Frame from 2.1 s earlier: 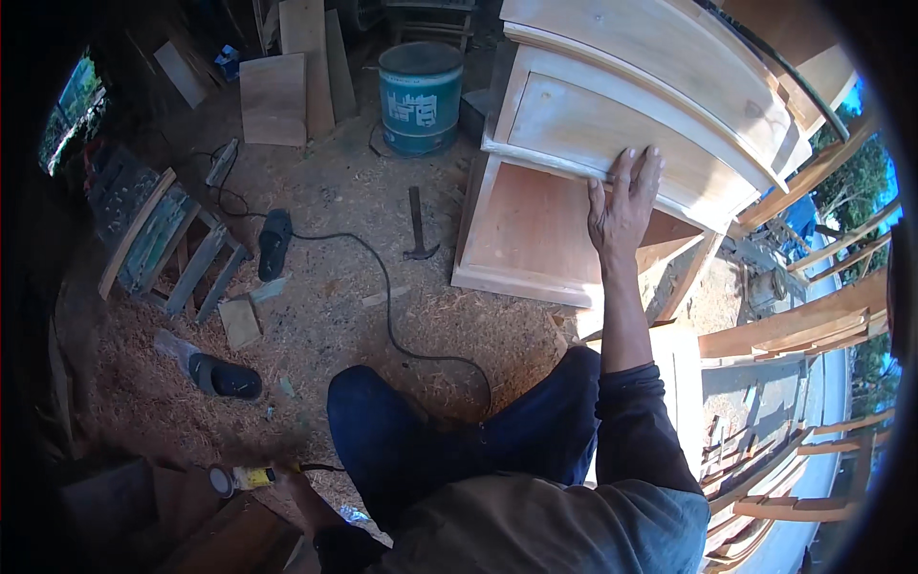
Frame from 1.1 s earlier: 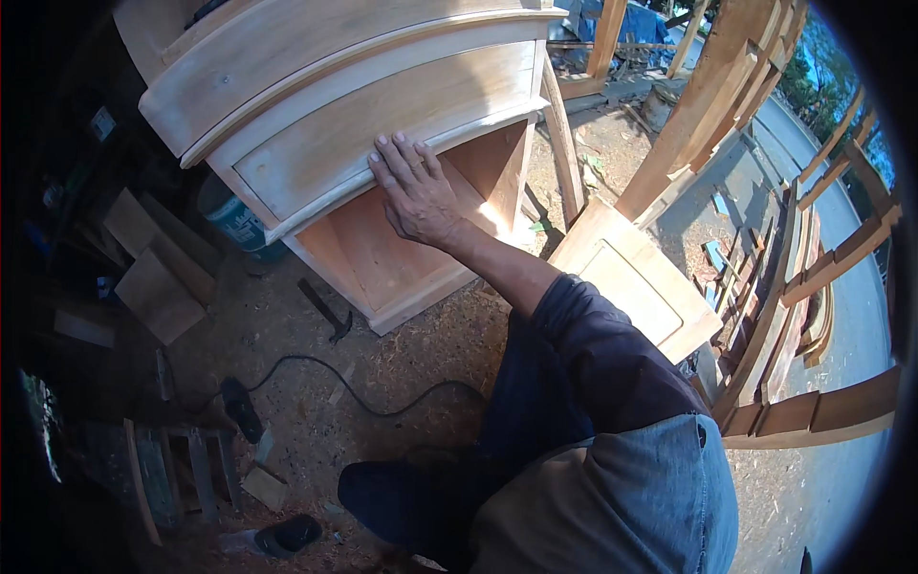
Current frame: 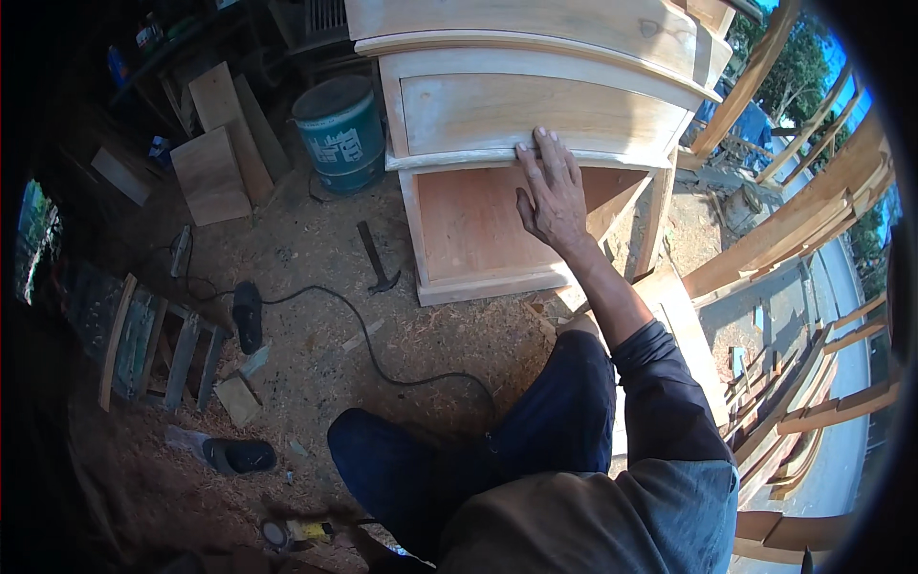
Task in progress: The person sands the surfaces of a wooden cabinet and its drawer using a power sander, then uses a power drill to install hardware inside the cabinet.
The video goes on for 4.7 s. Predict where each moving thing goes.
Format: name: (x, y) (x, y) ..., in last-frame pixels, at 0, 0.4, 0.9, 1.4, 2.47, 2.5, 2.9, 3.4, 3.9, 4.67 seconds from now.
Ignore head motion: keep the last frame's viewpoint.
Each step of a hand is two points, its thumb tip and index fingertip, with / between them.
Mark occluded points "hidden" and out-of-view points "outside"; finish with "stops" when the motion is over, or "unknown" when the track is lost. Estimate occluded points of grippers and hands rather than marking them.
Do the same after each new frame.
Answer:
yellow power sander: (298, 532) (299, 532) (301, 527) (301, 533) (301, 530) (299, 530) (276, 530) stops
left hand: (341, 502)/(333, 502) (342, 504)/(335, 504) (339, 495)/(330, 494) (341, 496)/(328, 492) (349, 512)/(327, 507) (349, 513)/(326, 509) (276, 458)/(250, 473) (395, 106)/(363, 89) (403, 84)/(381, 80) (389, 91)/(377, 90)
right hand: (523, 193)/(520, 144) (435, 156)/(449, 90) (442, 218)/(436, 178) (659, 139)/(682, 146) (582, 155)/(550, 131) (578, 153)/(549, 127) (566, 152)/(551, 121) (556, 144)/(549, 123) (639, 164)/(613, 146) (667, 166)/(656, 176)

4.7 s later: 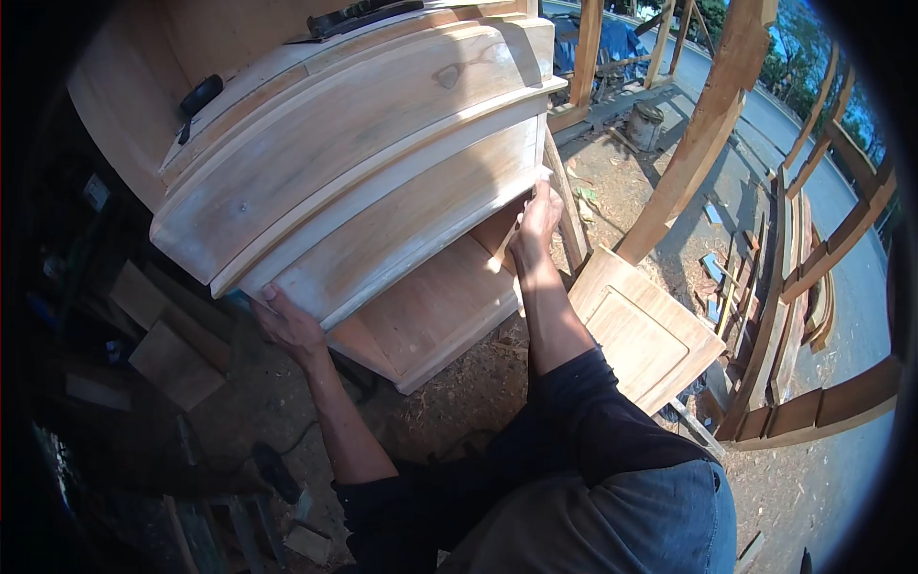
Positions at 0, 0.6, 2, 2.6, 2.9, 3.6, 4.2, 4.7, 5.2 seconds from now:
wooden drawer: (423, 212) (423, 212) (423, 212) (417, 209) (415, 212) (396, 233) (402, 221) (444, 272) (461, 286)
left hand: (262, 283)/(255, 273) (260, 296)/(260, 280) (318, 318)/(279, 294) (320, 313)/(285, 292) (325, 316)/(282, 290) (313, 303)/(284, 289) (330, 304)/(297, 306) (342, 408)/(360, 393) (322, 342)/(357, 320)
right hand: (543, 170)/(539, 180) (547, 114)/(531, 116) (531, 161)/(528, 153) (497, 210)/(452, 194) (489, 210)/(445, 181) (541, 187)/(558, 176) (530, 139)/(543, 128) (638, 170)/(621, 160) (702, 212)/(672, 199)

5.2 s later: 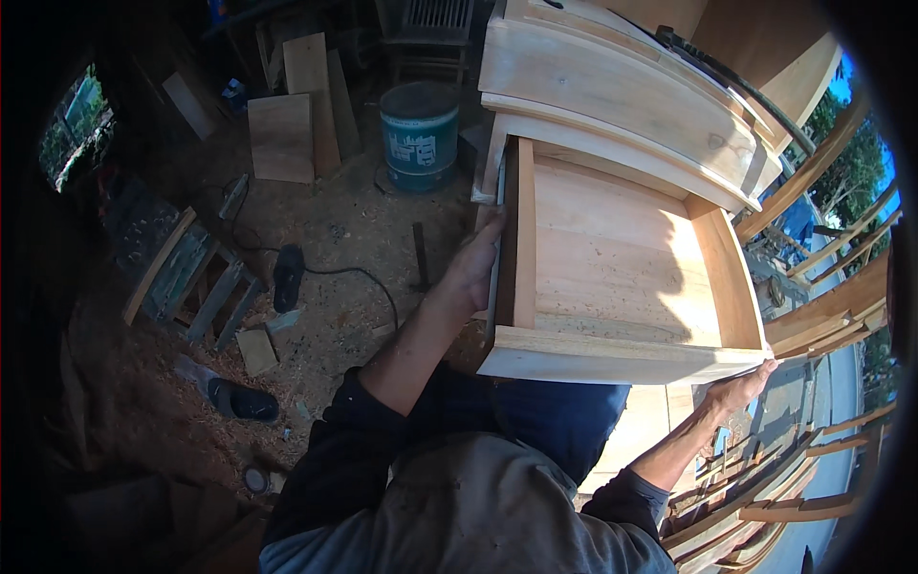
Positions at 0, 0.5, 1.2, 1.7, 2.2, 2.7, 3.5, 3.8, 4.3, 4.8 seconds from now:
wooden drawer: (617, 265) (625, 286) (601, 288) (594, 315) (383, 271) (255, 334) (258, 314) stops
green cordless drill: hidden hidden hidden hidden hidden outside outside outside outside (261, 49)
left hand: (502, 209)/(531, 221) (503, 250)/(530, 255) (495, 272)/(504, 272) (479, 301)/(493, 293) (282, 339)/(302, 324) (158, 382)/(161, 366) (181, 206)/(171, 210) (185, 204)/(173, 202) (181, 214)/(175, 208) (182, 206)/(176, 208)
right hand: (775, 365)/(763, 343) (781, 396)/(776, 384) (715, 343)/(701, 334) (690, 389)/(699, 359) (498, 309)/(479, 220) (268, 301)/(219, 303) (223, 208)/(208, 208) (264, 3)/outside outside (269, 56)/(292, 32)

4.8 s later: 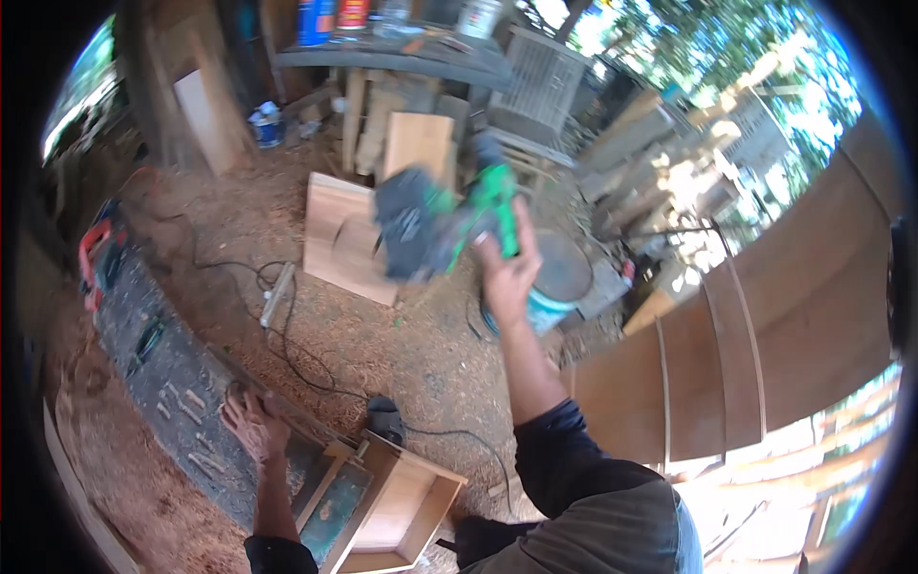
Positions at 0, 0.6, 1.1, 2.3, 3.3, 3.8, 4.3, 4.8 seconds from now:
green cordless drill: (462, 215) (563, 521) (617, 513) (649, 453) (686, 377) stops
left hand: (263, 396)/(244, 388) (484, 484)/(499, 463) (549, 504)/(565, 510) (627, 445)/(627, 437) (665, 381)/(661, 375) stops
right hand: (473, 234)/(510, 198) (575, 519)/(582, 511) (629, 531)/(636, 503) (641, 458)/(634, 437) (688, 367)/(681, 354) stops

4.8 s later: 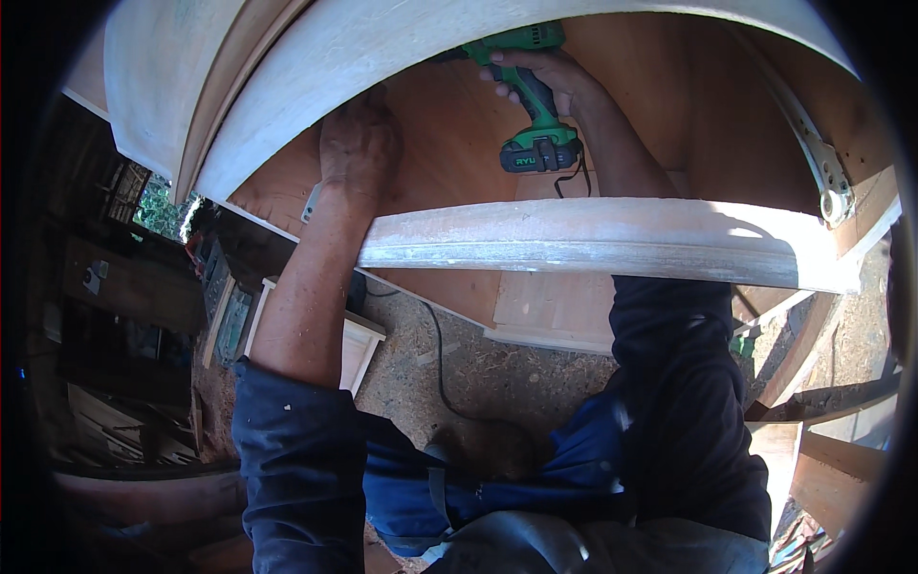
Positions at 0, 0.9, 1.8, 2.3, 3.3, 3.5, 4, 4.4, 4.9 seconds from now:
green cordless drill: (528, 86) (536, 104) (538, 103) (540, 102) (561, 99) (552, 88) (557, 104) (566, 99) (563, 93)
left hand: (383, 113)/(382, 104) (384, 131)/(383, 121) (384, 127)/(382, 114) (384, 124)/(382, 113) (435, 106)/(450, 90) (431, 68)/(436, 58) (427, 55)/(433, 40) (420, 56)/(426, 41) (414, 63)/(420, 52)
right hand: (491, 58)/(488, 54) (488, 46)/(483, 54) (488, 42)/(486, 54) (496, 42)/(488, 58) (517, 49)/(510, 65) (517, 41)/(507, 55) (521, 39)/(509, 56) (534, 46)/(520, 58) (534, 75)/(518, 61)

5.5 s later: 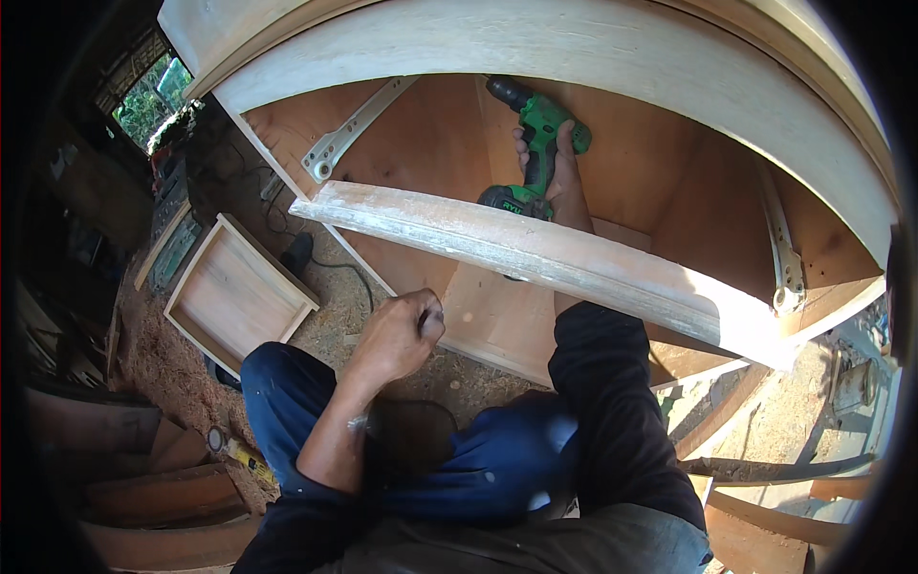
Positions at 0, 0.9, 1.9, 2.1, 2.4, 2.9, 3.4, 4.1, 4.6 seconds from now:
green cordless drill: (539, 146) (462, 165) (464, 161) (465, 159) (462, 160) (499, 201) (525, 290) (551, 217) (562, 192)
left hand: (434, 319)/(434, 320) (395, 112)/(398, 110) (394, 112)/(399, 106) (397, 111)/(402, 106) (393, 112)/(397, 107) (386, 111)/(392, 110) (451, 214)/(455, 212) (465, 143)/(472, 147) (458, 112)/(471, 112)
right hand: (575, 124)/(529, 125) (490, 169)/(447, 170) (489, 162)/(450, 163) (490, 162)/(449, 163) (487, 161)/(447, 163) (540, 218)/(509, 204) (529, 274)/(529, 256) (549, 244)/(559, 230) (537, 205)/(537, 189)

